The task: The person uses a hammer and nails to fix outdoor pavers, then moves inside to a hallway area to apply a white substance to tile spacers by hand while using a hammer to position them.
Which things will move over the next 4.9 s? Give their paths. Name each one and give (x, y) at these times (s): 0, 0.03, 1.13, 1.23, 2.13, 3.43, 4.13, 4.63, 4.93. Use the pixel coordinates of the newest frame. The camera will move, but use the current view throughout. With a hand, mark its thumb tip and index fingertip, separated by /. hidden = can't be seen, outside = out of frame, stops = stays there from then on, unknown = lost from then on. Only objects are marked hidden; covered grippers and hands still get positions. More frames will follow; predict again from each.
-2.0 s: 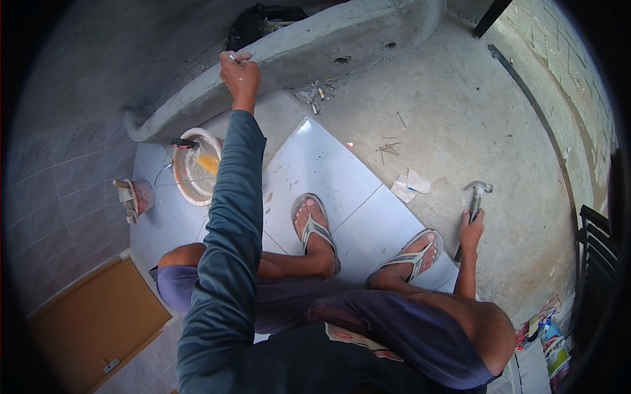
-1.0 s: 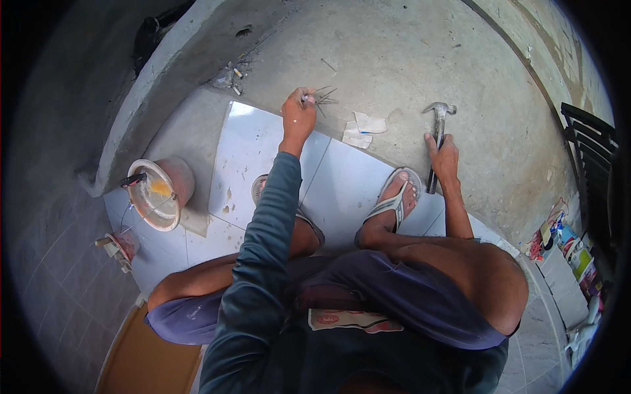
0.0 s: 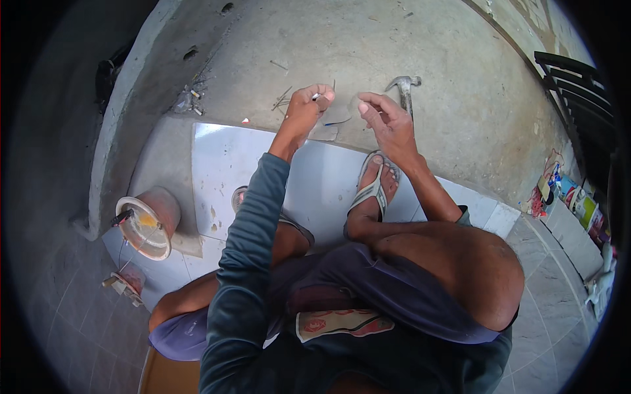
claw hammer with black handle: (407, 104) (407, 104) (407, 104) (407, 104) (407, 104) (407, 104) (382, 104) (363, 110) (363, 114)
small white plastic piece: (315, 97) (322, 99) (360, 94) (362, 95) (362, 100) (351, 113) (325, 99) (331, 102) (331, 102)
thin metal nail: (334, 87) (341, 90) (370, 100) (370, 101) (372, 108) (357, 110) hidden hidden hidden
left hand: (327, 94)/(328, 94) (335, 96)/(337, 97) (353, 95)/(359, 91) (353, 96)/(358, 92) (362, 104)/(359, 97) (350, 115)/(348, 108) (322, 102)/(321, 97) (327, 104)/(328, 99) (328, 104)/(328, 99)
right hand: (362, 108)/(362, 99) (361, 107)/(361, 99) (376, 110)/(375, 101) (376, 110)/(375, 101) (386, 106)/(375, 108) (377, 108)/(381, 103) (384, 117)/(382, 120) (368, 124)/(370, 122) (370, 130)/(371, 127)

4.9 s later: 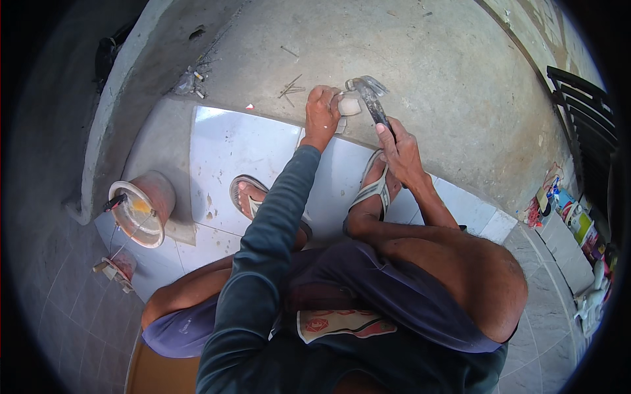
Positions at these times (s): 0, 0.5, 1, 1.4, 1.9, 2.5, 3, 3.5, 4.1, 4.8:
right hand: (379, 127)/(379, 124) (379, 126)/(378, 124) (372, 122)/(375, 118) (374, 123)/(377, 120) (374, 117)/(379, 117) (366, 117)/(372, 114) (368, 119)/(374, 114) stops

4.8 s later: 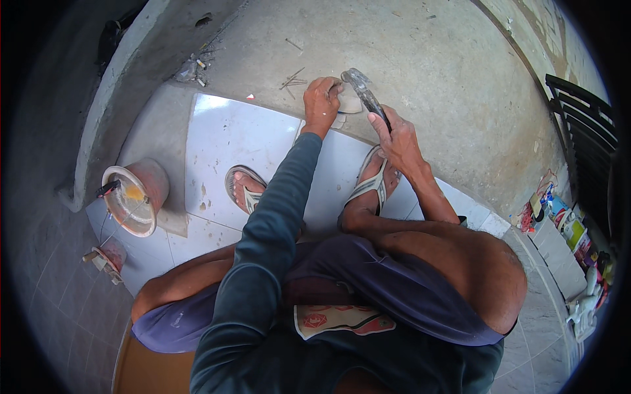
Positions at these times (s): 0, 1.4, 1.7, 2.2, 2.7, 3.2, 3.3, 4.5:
claw hammer with black handle: (372, 102) (367, 104) (368, 105) (391, 103) (382, 98) (357, 107) (351, 110) (324, 114)
small white plastic piece: hidden hidden hidden (337, 74) (333, 68) (274, 108) (281, 112) (281, 107)
left hand: (338, 87)/(337, 83) (336, 86)/(336, 82) (336, 87)/(335, 82) (337, 80)/(334, 73) (330, 71)/(330, 63) (276, 108)/(276, 102) (276, 113)/(277, 108) (278, 116)/(276, 101)
right hand: (373, 116)/(379, 113) (370, 117)/(375, 109) (370, 116)/(375, 111) (389, 119)/(386, 117) (382, 114)/(382, 110) (362, 122)/(365, 117) (354, 124)/(357, 119) (328, 126)/(329, 122)

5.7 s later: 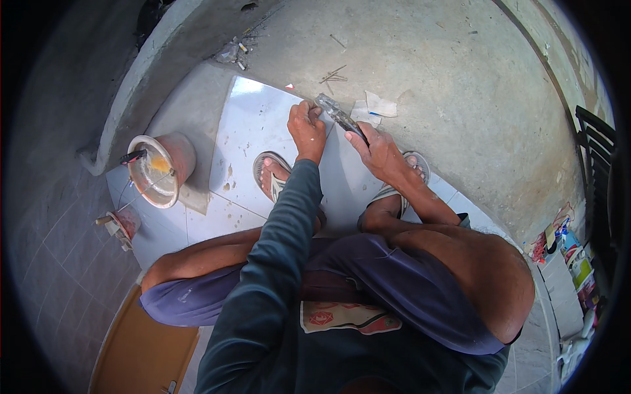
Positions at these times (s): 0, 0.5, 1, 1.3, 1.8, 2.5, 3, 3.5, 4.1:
claw hammer with black handle: (345, 121) (352, 116) (345, 122) (344, 120) (364, 110) (387, 104) (422, 94) (440, 93) (450, 94)
small white plastic piece: (317, 110) (316, 109) (317, 111) (318, 109) (316, 89) (337, 77) (387, 100) (405, 110) (405, 115)
thin metal nail: hidden hidden hidden hidden hidden (341, 67) (395, 100) hidden hidden
left hand: (312, 113)/(314, 107) (313, 118)/(316, 103) (312, 112)/(312, 107) (312, 112)/(313, 107) (313, 96)/(312, 89) (335, 80)/(338, 66) (382, 102)/(386, 92) (402, 111)/(403, 103) (405, 122)/(407, 105)
right hand: (351, 134)/(358, 126) (357, 132)/(361, 122) (352, 136)/(358, 127) (351, 134)/(358, 124) (367, 126)/(369, 120) (387, 120)/(387, 116) (396, 113)/(407, 107) (413, 108)/(423, 99) (423, 106)/(434, 98)

